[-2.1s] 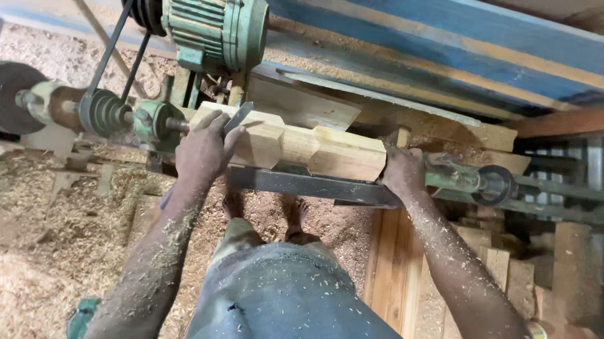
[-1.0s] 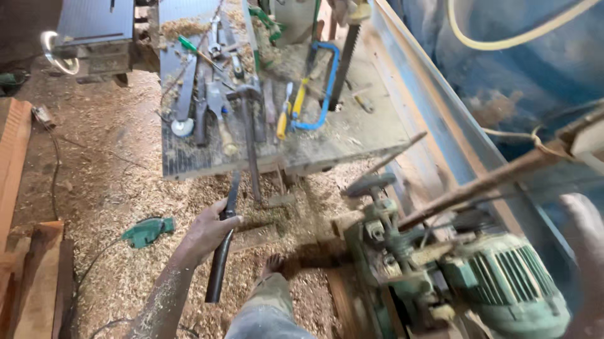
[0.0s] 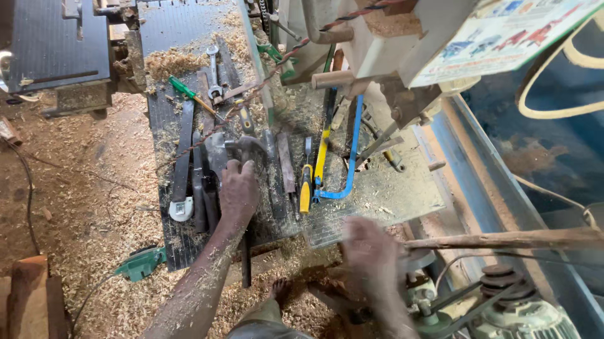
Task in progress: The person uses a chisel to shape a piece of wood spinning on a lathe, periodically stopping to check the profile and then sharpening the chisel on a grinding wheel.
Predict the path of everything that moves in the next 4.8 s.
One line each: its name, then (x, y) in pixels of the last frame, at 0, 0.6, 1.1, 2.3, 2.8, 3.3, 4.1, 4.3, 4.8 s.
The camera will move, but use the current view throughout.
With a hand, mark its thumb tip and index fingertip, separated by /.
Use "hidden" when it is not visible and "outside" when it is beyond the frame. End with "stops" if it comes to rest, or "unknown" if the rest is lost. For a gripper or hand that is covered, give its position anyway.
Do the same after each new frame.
flat dark steel gouge: (274, 177) (247, 160) (313, 280) (327, 219) (326, 209) (327, 210) stops
left hand: (250, 175)/(249, 163) (216, 210)/(217, 200) (320, 261)/(332, 249) (352, 205)/(350, 213) (353, 199)/(350, 206) (355, 200)/(353, 208) (354, 203)/(356, 206) stops
right hand: (357, 236)/(359, 231) (247, 180)/(254, 182) (314, 322)/(294, 309) (342, 222)/(319, 218) (342, 212)/(323, 203) (346, 215)/(320, 207) stops

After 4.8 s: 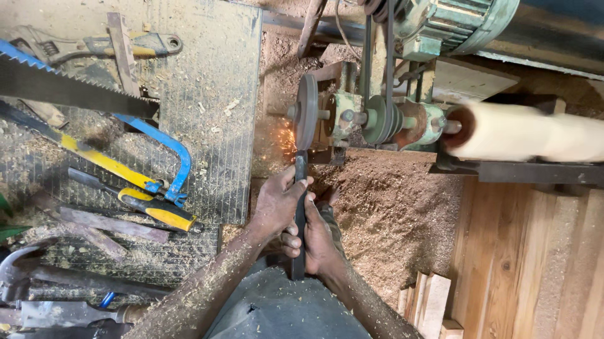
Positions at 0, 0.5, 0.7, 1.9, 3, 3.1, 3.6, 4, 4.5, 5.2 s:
right hand: (311, 198)/(293, 217) (306, 199)/(293, 218) (306, 200)/(294, 221) (306, 201)/(288, 218) (303, 201)/(294, 214) (305, 200)/(294, 215) (314, 200)/(298, 217) (311, 201)/(295, 223) (310, 201)/(300, 229) (310, 203)/(303, 229)

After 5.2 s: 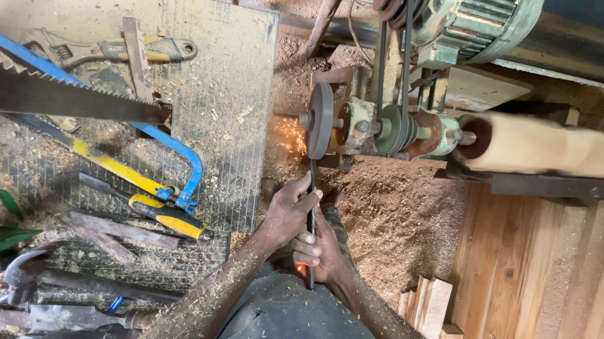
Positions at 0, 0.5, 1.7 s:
flat dark steel gouge: (311, 222) (310, 223) (337, 238)
left hand: (318, 192)/(310, 174) (306, 192)/(318, 191) (342, 259)/(351, 204)
right hand: (317, 206)/(310, 233) (309, 210)/(299, 211) (346, 266)/(329, 220)

